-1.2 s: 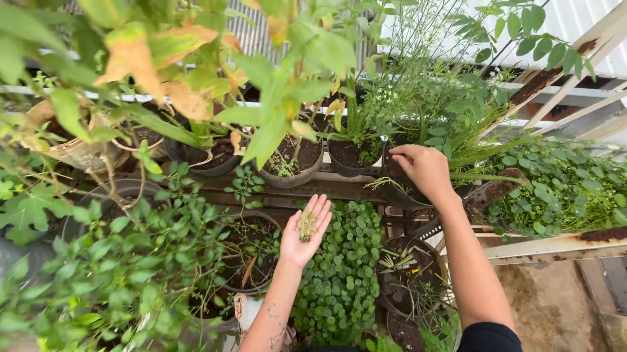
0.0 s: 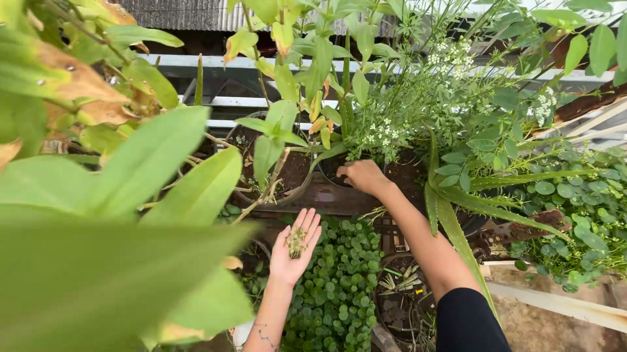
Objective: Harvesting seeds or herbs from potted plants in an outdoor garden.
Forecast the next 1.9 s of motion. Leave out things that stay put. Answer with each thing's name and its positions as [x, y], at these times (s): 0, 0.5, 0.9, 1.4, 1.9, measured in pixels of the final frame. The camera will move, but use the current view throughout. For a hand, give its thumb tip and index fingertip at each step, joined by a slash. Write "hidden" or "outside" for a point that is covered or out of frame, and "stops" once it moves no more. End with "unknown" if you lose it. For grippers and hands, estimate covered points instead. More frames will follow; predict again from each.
right hand: [346, 182]/[341, 175] [335, 178]/[330, 172] [333, 175]/[332, 172] [333, 173]/[334, 172] [357, 175]/[360, 177]

